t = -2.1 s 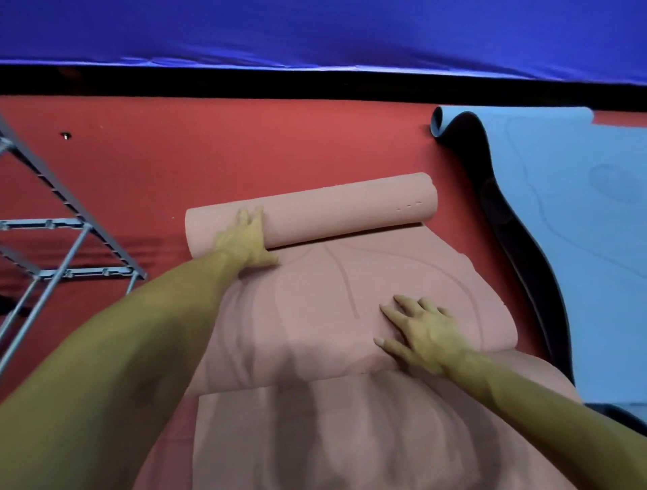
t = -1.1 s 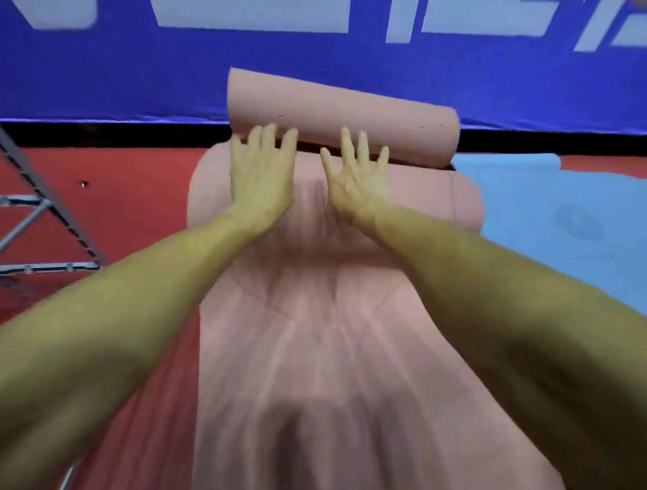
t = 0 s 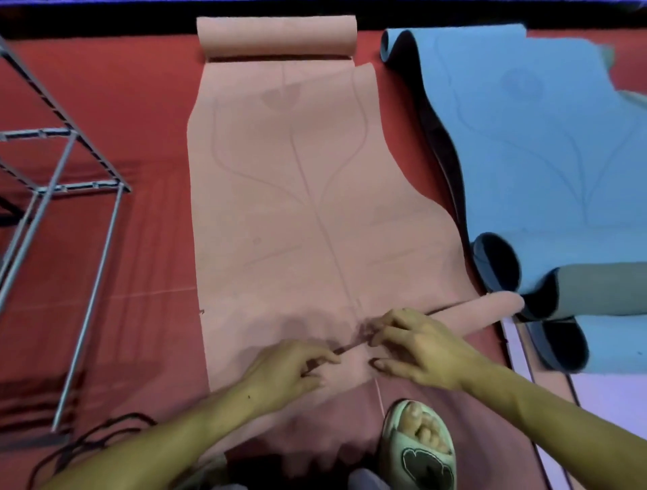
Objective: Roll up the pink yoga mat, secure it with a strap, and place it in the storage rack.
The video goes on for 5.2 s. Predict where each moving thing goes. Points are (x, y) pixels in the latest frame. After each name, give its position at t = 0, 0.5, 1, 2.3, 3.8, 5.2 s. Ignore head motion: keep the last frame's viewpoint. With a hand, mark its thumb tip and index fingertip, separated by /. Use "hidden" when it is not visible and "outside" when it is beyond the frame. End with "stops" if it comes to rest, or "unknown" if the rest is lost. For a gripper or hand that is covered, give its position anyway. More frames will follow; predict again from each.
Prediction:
pink yoga mat: (318, 227) (318, 228) (311, 231) (302, 253) (302, 244) (299, 231)
left hand: (326, 382)/(338, 359) (315, 394)/(320, 347) (303, 406)/(311, 372) (272, 394)/(259, 389) (276, 377)/(269, 360) (280, 363)/(259, 343)
right hand: (376, 364)/(376, 343) (354, 374)/(361, 355) (387, 393)/(371, 357) (372, 386)/(364, 379) (364, 359)/(367, 348) (362, 334)/(368, 322)

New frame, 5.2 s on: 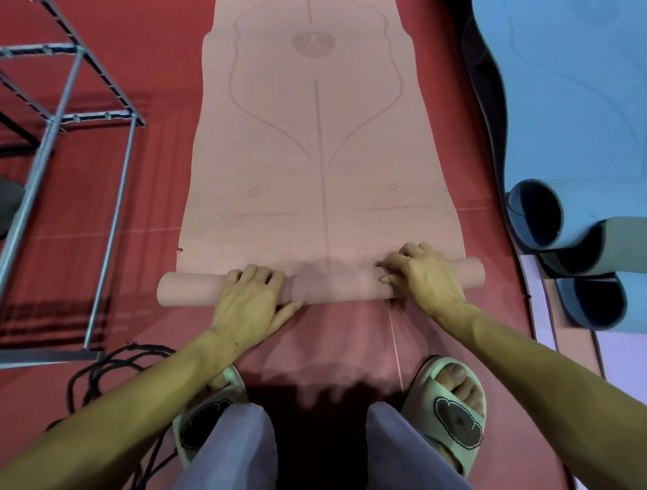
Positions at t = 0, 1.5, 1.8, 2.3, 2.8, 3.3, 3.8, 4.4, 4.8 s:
left hand: (297, 301)/(276, 282) (273, 294)/(267, 276) (274, 306)/(272, 289) (277, 293)/(279, 276) (281, 300)/(268, 273) (277, 291)/(262, 267) (278, 299)/(273, 278) (285, 319)/(269, 281) (284, 296)/(279, 267)
right hand: (381, 279)/(388, 268) (401, 294)/(382, 272) (398, 313)/(384, 282) (391, 290)/(391, 275) (387, 298)/(395, 268) (392, 277)/(396, 264) (393, 290)/(393, 286) (389, 276)/(407, 271) (393, 272)/(411, 269)

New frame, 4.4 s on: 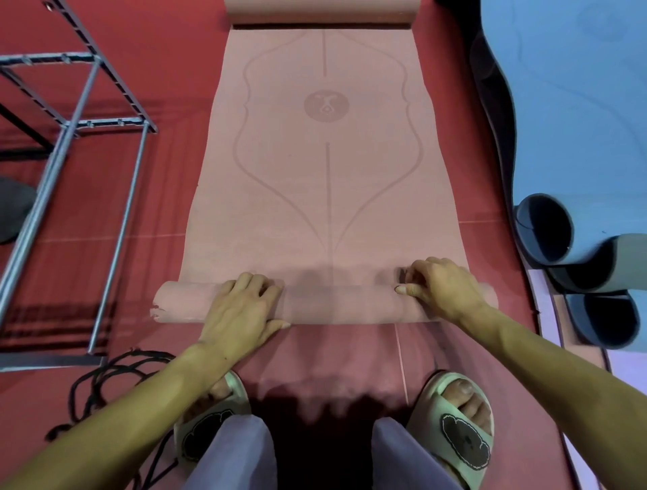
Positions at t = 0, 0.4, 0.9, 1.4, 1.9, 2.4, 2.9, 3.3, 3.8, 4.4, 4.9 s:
pink yoga mat: (328, 177) (327, 172) (328, 169) (326, 164) (327, 162) (327, 170) (323, 178) (323, 175) (323, 171) (323, 166) (323, 157)
left hand: (290, 328)/(275, 290) (290, 305)/(285, 276) (292, 287)/(286, 266) (288, 305)/(278, 266) (287, 286)/(278, 258) (279, 307)/(281, 269) (274, 323)/(277, 285) (271, 313)/(278, 280) (292, 315)/(274, 271) (287, 287)/(272, 260) (290, 293)/(268, 256)
right hand: (395, 288)/(414, 283) (400, 284)/(418, 282) (390, 302)/(403, 273) (391, 285)/(404, 262) (400, 297)/(411, 263) (414, 303)/(402, 273) (412, 324)/(400, 295) (408, 302)/(419, 273) (406, 278)/(412, 266) (394, 293)/(413, 263) (392, 272)/(411, 255)

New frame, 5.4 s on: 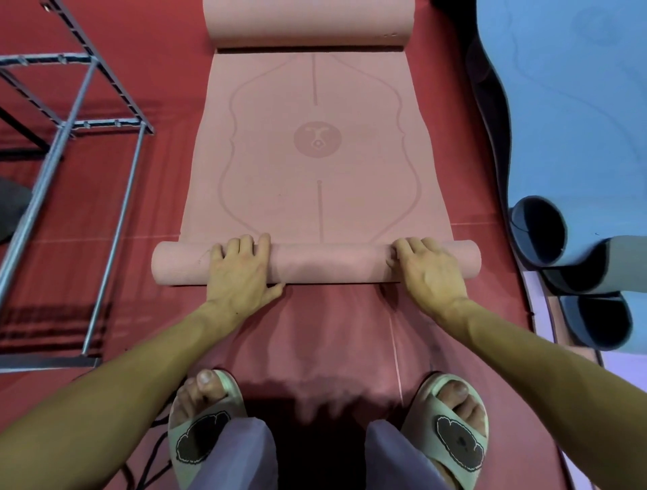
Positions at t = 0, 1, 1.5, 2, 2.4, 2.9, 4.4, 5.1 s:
pink yoga mat: (318, 155) (319, 184) (317, 182) (315, 177) (316, 174) (316, 174) (311, 200) (311, 191)
left hand: (285, 286)/(260, 242) (284, 323)/(248, 286) (283, 304)/(257, 272) (283, 279)/(260, 259) (280, 273)/(251, 265) (285, 305)/(258, 255) (286, 293)/(276, 279) (292, 301)/(267, 273)
right hand: (393, 258)/(405, 255) (401, 319)/(385, 291) (394, 305)/(395, 278) (380, 296)/(367, 267) (362, 306)/(369, 258) (368, 306)/(369, 246) (382, 303)/(381, 280) (380, 266)/(388, 272)

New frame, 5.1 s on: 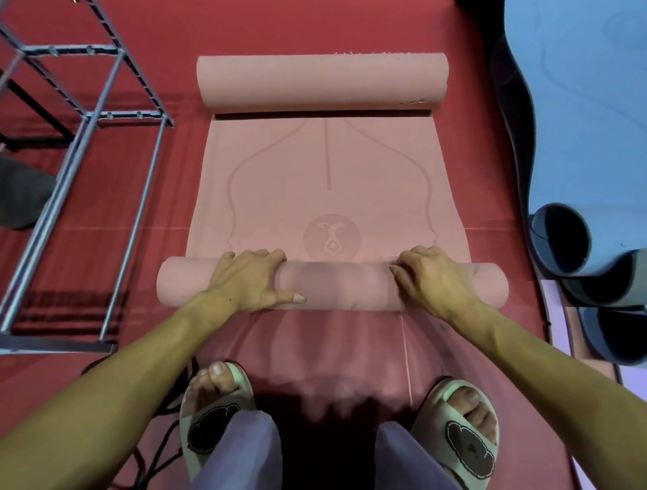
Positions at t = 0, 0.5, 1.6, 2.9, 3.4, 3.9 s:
pink yoga mat: (330, 189) (328, 183) (335, 206) (329, 211) (329, 205) (329, 201)
left hand: (306, 299)/(282, 269) (306, 274)/(290, 251) (289, 316)/(291, 272) (298, 279)/(295, 264) (301, 281)/(288, 265) (307, 280)/(297, 244)
right hand: (395, 267)/(403, 274) (377, 291)/(398, 259) (390, 323)/(388, 287) (374, 325)/(369, 263) (372, 295)/(379, 259) (377, 278)/(391, 251)

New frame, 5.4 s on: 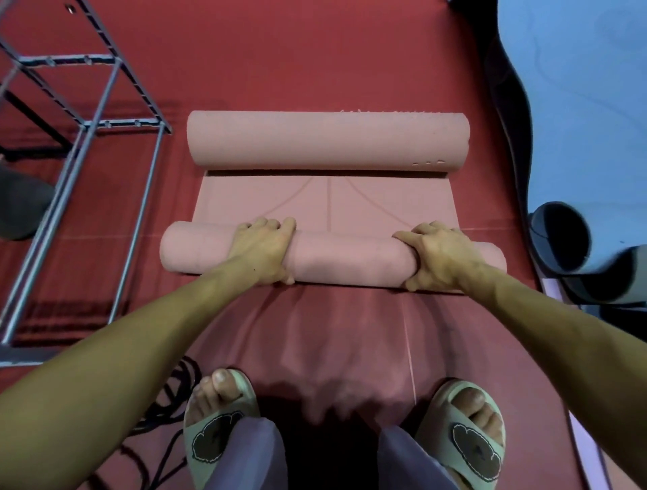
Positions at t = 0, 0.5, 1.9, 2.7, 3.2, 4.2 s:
pink yoga mat: (330, 202) (329, 253) (331, 238) (332, 230) (327, 275) (326, 250)
left hand: (292, 284)/(286, 233) (281, 327)/(291, 274) (303, 290)/(292, 246) (291, 291)/(285, 239) (284, 332)/(295, 286) (288, 307)/(288, 249)
right hand: (402, 293)/(395, 244) (418, 340)/(394, 300) (388, 317)/(403, 257) (385, 306)/(400, 241) (398, 344)/(390, 292) (386, 338)/(388, 271)

